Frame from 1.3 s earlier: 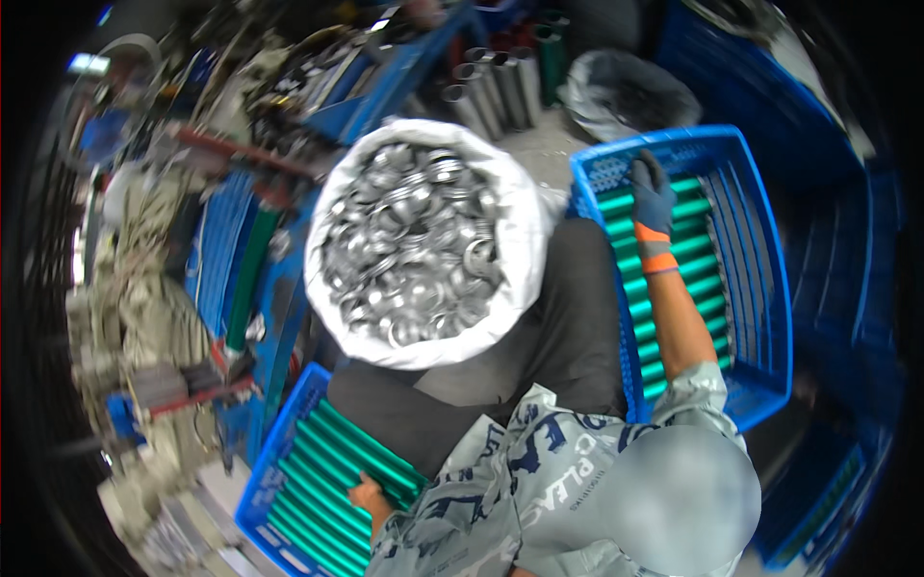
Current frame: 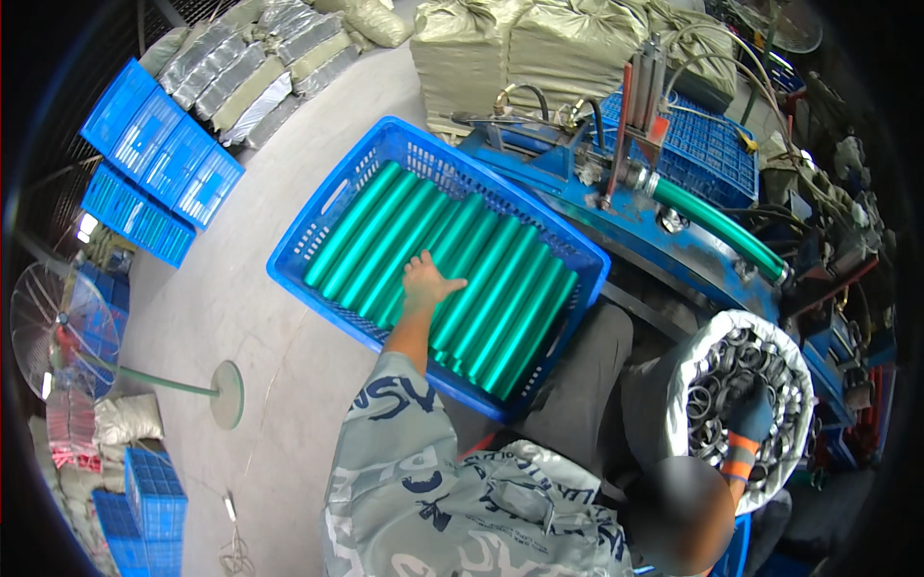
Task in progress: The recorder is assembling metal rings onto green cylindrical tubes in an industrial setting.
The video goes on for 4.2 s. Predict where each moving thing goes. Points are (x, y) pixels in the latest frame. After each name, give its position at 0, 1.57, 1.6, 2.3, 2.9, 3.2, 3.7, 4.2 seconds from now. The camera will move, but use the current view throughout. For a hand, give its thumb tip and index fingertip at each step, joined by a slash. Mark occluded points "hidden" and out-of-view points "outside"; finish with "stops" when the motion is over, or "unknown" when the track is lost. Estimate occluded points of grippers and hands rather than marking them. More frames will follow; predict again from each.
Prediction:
green tube: (427, 260) (674, 413) (674, 413) (681, 359) (658, 374) (670, 380) (684, 391) (675, 374)
silver metal ring: hidden (788, 490) (788, 488) (791, 382) (722, 352) (726, 374) (778, 415) (763, 400)
silver metal ring: hidden hidden hidden (727, 433) (738, 446) (743, 455) (743, 458) (743, 430)
left hand: (462, 284)/(423, 252) (640, 411)/(674, 390) (640, 411)/(673, 390) (646, 412)/(656, 366) (647, 353)/(657, 341) (651, 353)/(664, 348) (656, 366)/(669, 361) (653, 355)/(663, 348)
right hand: (749, 394)/(764, 374) (723, 467)/(759, 437) (722, 465)/(759, 437) (719, 457)/(752, 436) (719, 455)/(762, 426) (734, 469)/(769, 427) (722, 463)/(762, 427) (726, 429)/(772, 405)

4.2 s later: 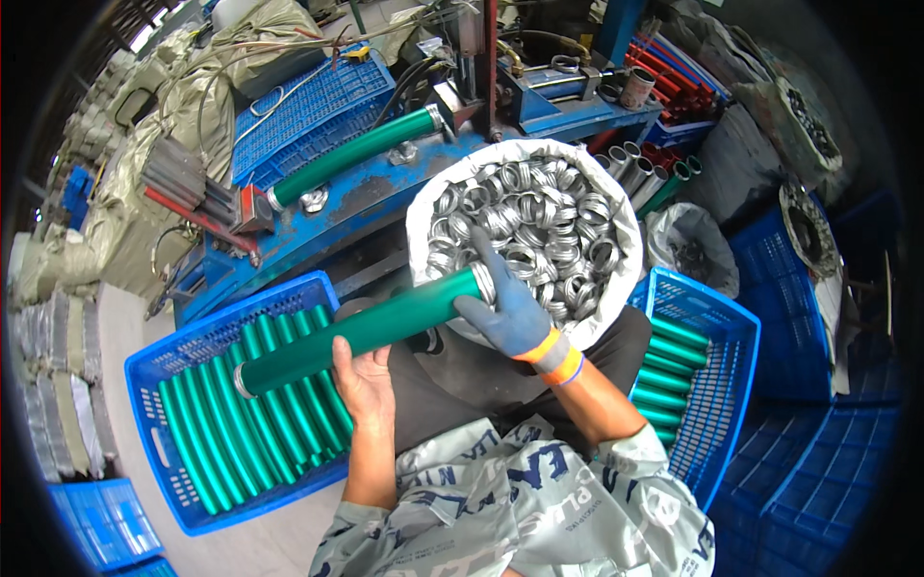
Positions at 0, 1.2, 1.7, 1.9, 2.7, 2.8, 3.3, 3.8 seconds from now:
green tube: (364, 330) (340, 306) (299, 292) (278, 295) (290, 317) (293, 322) (323, 382) (399, 295)
silver metal ring: (241, 381) (217, 329) (186, 339) (166, 340) (168, 395) (168, 395) (168, 395) hidden
silver metal ring: (484, 283) (449, 254) (382, 231) (355, 223) (399, 251) (409, 264) hidden hidden
left hand: (340, 338)/(353, 315) (313, 322)/(328, 300) (263, 319)/(283, 293) (247, 322)/(265, 300) (283, 324)/(289, 307) (283, 335)/(287, 319) (325, 399)/(323, 372) (333, 359)/(317, 336)
right hand: (463, 304)/(486, 232) (432, 274)/(447, 208) (361, 142)/(368, 97) (333, 162)/(333, 130) (420, 274)/(415, 223) (424, 289)/(416, 238) (451, 348)/(453, 319) (533, 349)/(510, 326)

